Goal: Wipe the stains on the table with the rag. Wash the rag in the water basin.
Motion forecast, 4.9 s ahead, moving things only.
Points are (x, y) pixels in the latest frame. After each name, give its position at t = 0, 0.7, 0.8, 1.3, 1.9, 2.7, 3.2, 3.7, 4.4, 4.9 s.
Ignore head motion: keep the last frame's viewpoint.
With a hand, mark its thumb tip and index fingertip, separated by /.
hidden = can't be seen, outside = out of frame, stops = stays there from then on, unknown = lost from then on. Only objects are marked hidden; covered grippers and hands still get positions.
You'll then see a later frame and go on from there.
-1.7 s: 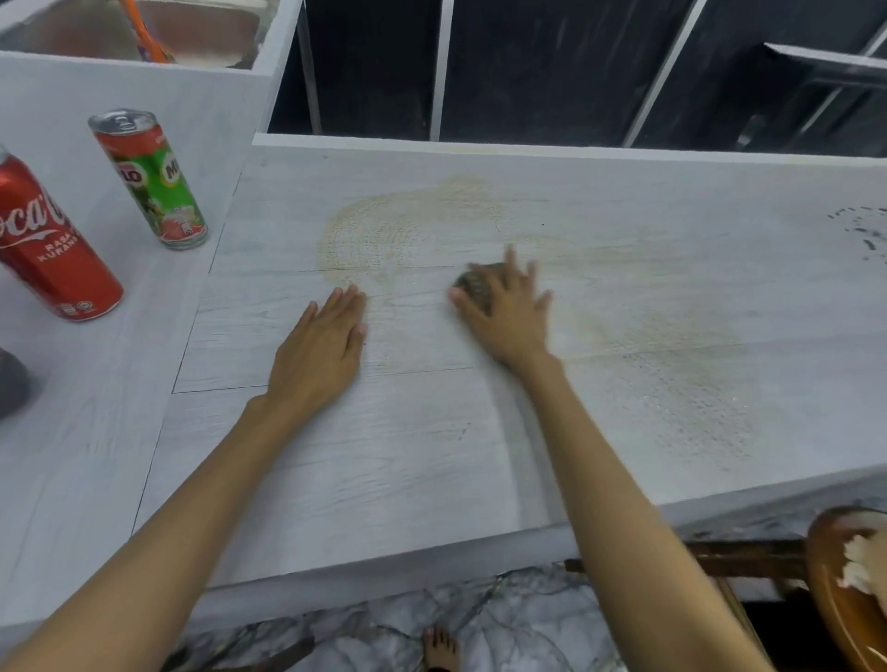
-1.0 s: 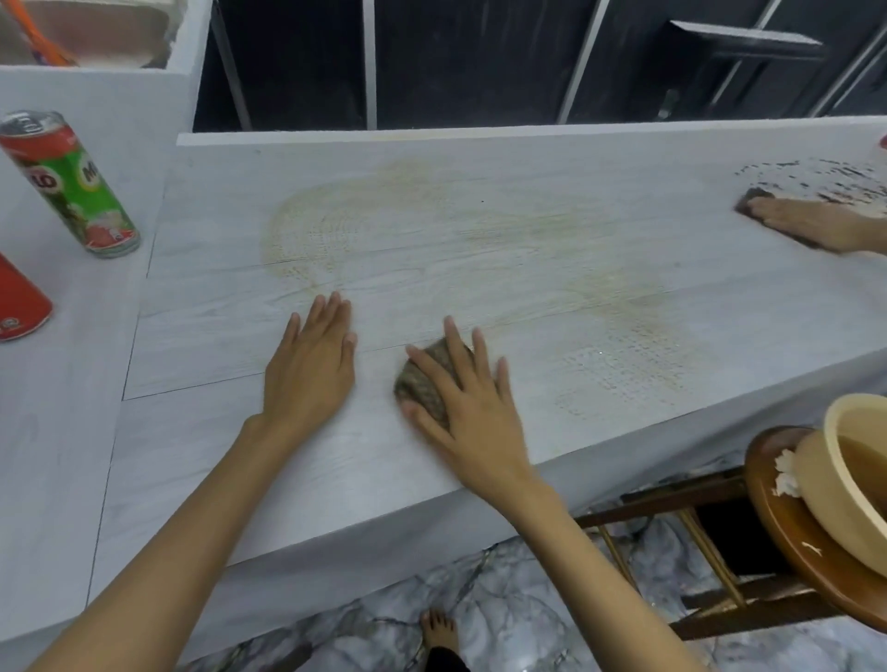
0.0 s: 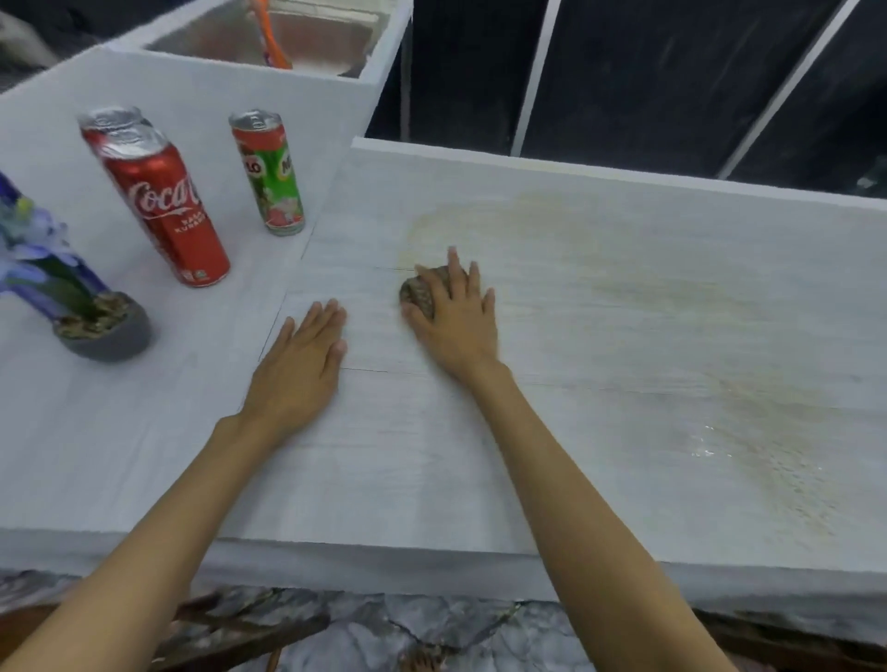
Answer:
brown patterned rag: (431, 291) (345, 338) (311, 336) outside outside outside outside outside outside outside
left hand: (339, 338)/(340, 302) (289, 354)/(293, 321) (244, 388)/(251, 354) outside outside outside outside outside outside outside
right hand: (410, 303)/(424, 264) (329, 350)/(321, 315) (290, 354)/(281, 327) outside outside outside outside outside outside outside

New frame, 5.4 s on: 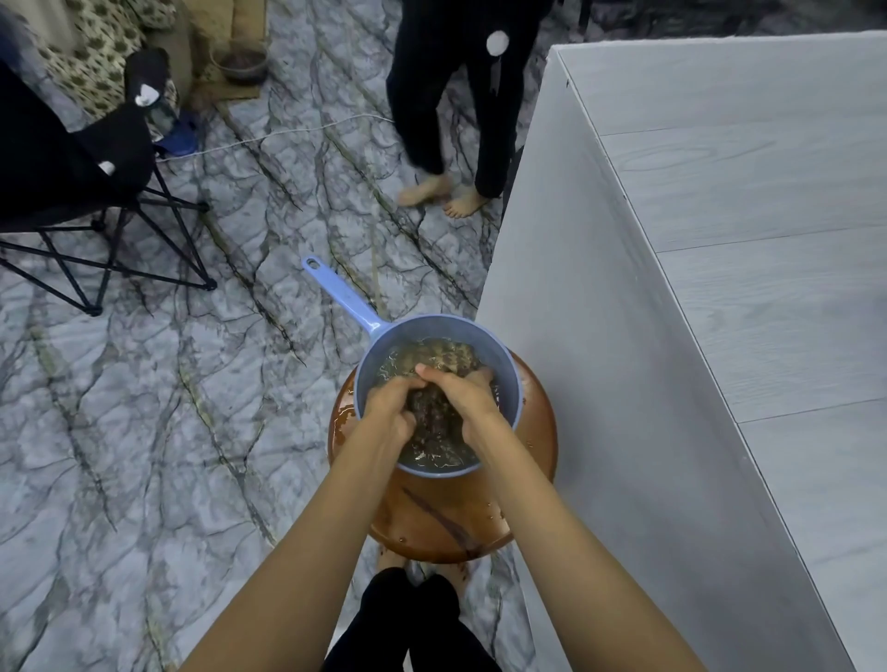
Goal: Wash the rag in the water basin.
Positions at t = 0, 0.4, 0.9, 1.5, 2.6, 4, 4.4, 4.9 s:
brown patterned rag: (435, 405) (433, 399) (437, 400) (435, 392) (438, 387) (437, 386) stops
left hand: (431, 388)/(426, 376) (428, 344)/(421, 368) (435, 381)/(431, 385) (420, 370)/(425, 383) (425, 351)/(413, 375) (395, 346)/(418, 390) (402, 359)/(402, 384) (412, 381)/(412, 385)
right hand: (413, 364)/(462, 369) (448, 360)/(450, 377) (457, 382)/(451, 381) (467, 376)/(454, 386) (454, 375)/(467, 371) (454, 378)/(471, 373) (446, 379)/(458, 379) (467, 377)/(473, 375)

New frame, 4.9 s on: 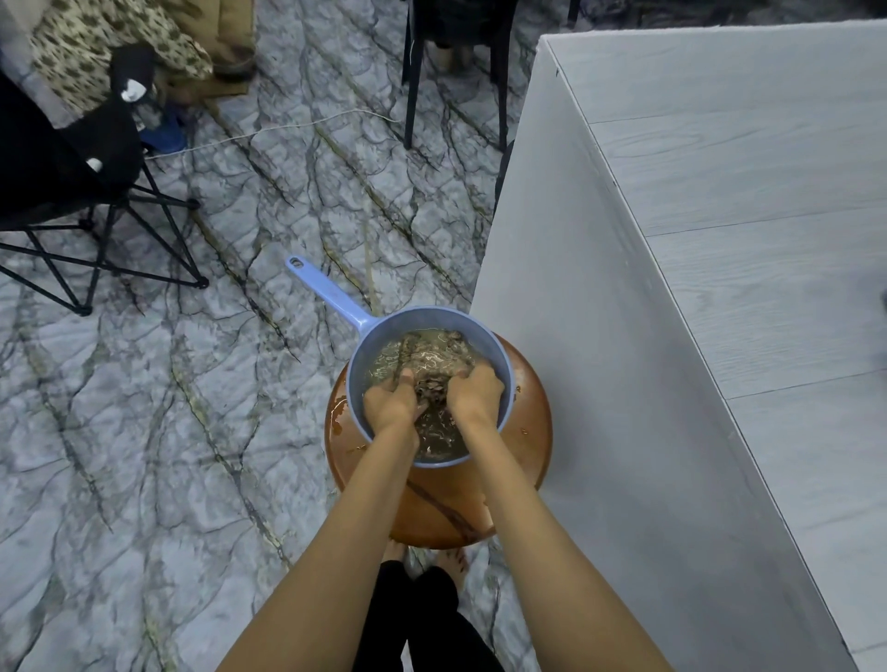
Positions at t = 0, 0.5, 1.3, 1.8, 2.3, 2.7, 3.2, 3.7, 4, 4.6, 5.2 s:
brown patterned rag: (434, 369) (432, 364) (429, 367) (431, 368) (428, 372) (433, 384) (424, 388) (424, 395) (413, 374) (411, 386) (437, 369)
left hand: (408, 370)/(408, 375) (406, 371)/(416, 375) (402, 365)/(416, 371) (414, 356)/(416, 369) (418, 388)/(406, 380) (411, 345)/(411, 366) (444, 359)/(439, 360) (444, 364)/(411, 369) (416, 328)/(398, 337) (406, 337)/(383, 339) (436, 374)/(433, 354)
right hand: (462, 365)/(468, 364) (420, 374)/(461, 356) (442, 367)/(457, 369) (441, 376)/(460, 363) (440, 370)/(463, 357) (451, 375)/(446, 358) (442, 378)/(444, 354) (444, 381)/(448, 383) (434, 353)/(440, 346) (431, 361)/(425, 373) (451, 370)/(450, 346)

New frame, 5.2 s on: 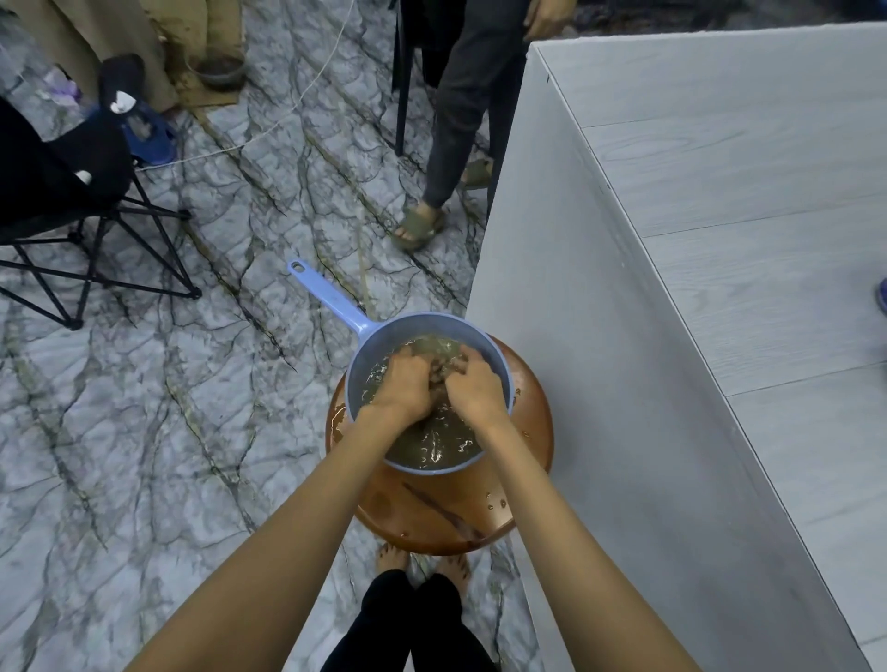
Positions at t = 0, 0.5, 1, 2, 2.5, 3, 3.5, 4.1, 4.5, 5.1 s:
brown patterned rag: (437, 374) (426, 370) (434, 377) (452, 341) (424, 327) (417, 325) (404, 332) (426, 331) (419, 321) (404, 333)
left hand: (436, 379)/(432, 359) (459, 371)/(463, 348) (465, 299)/(470, 306) (479, 332)/(484, 326) (454, 314)/(475, 311) (450, 281)/(450, 317) (423, 288)/(426, 335) (444, 260)/(465, 287) (453, 268)/(447, 313) (423, 300)/(424, 341)
right hand: (451, 374)/(449, 350) (440, 430)/(397, 402) (400, 380)/(402, 367) (418, 386)/(402, 353) (441, 415)/(396, 382) (406, 402)/(415, 399) (447, 387)/(437, 393) (438, 410)/(402, 387) (406, 401)/(425, 400) (436, 390)/(433, 394)

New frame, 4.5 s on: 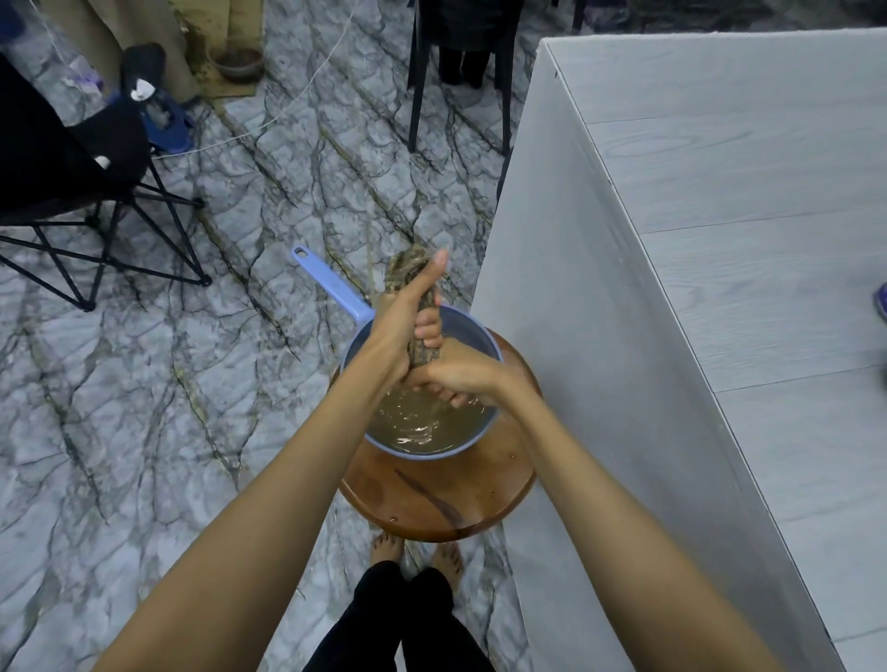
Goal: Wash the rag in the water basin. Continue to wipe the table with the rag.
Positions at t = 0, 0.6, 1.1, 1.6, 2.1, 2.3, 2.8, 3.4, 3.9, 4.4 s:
brown patterned rag: (414, 308) (401, 321) (426, 341) (427, 346) (584, 385) outside outside outside outside outside
left hand: (450, 257)/(442, 301) (421, 289)/(421, 329) (422, 273)/(443, 291) (424, 319)/(431, 318) (626, 357)/(632, 348) outside outside outside outside outside
right hand: (400, 387)/(417, 386) (430, 378)/(427, 382) (405, 384)/(423, 357) (413, 345)/(427, 332) (643, 394)/(608, 378) outside outside outside outside outside

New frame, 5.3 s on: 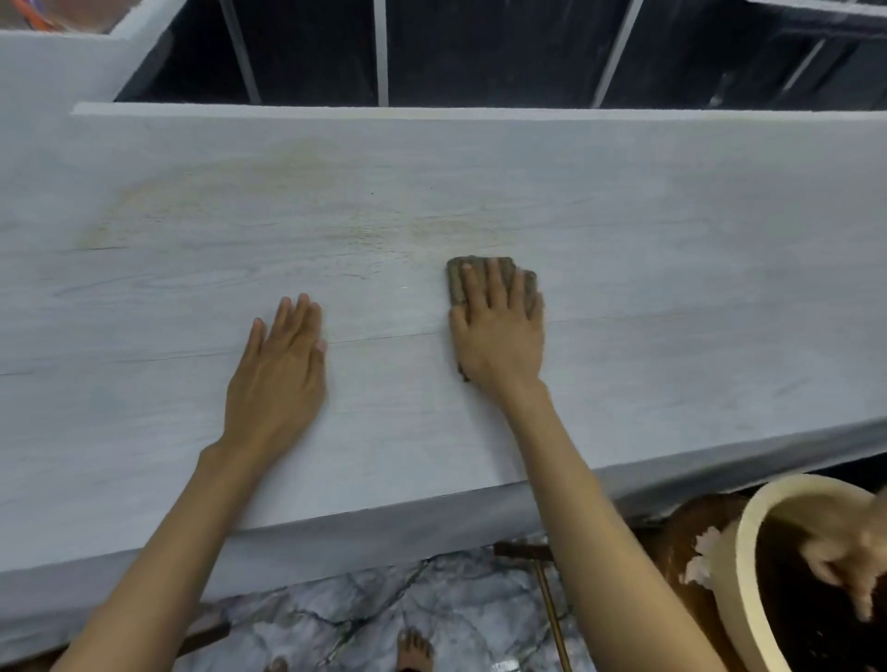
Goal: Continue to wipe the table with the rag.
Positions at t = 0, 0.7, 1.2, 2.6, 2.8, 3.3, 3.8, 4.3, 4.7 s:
brown patterned rag: (491, 298) (429, 301) (388, 248) (386, 180) (279, 248) (284, 146) (318, 131) (262, 150) (188, 235)
left hand: (316, 337)/(307, 299) (322, 274)/(318, 241) (321, 258)/(311, 225) (204, 279)/(185, 248) (195, 277)/(175, 246) (160, 265)/(139, 241) (162, 264)/(139, 241) (38, 299)/(15, 275) (32, 306)/(12, 277)
right hand: (450, 318)/(460, 273) (415, 317)/(404, 268) (381, 260)/(379, 219) (358, 178)/(344, 151) (290, 275)/(251, 245) (265, 138)/(254, 120) (276, 125)/(271, 114) (239, 140)/(228, 125) (179, 243)/(138, 216)

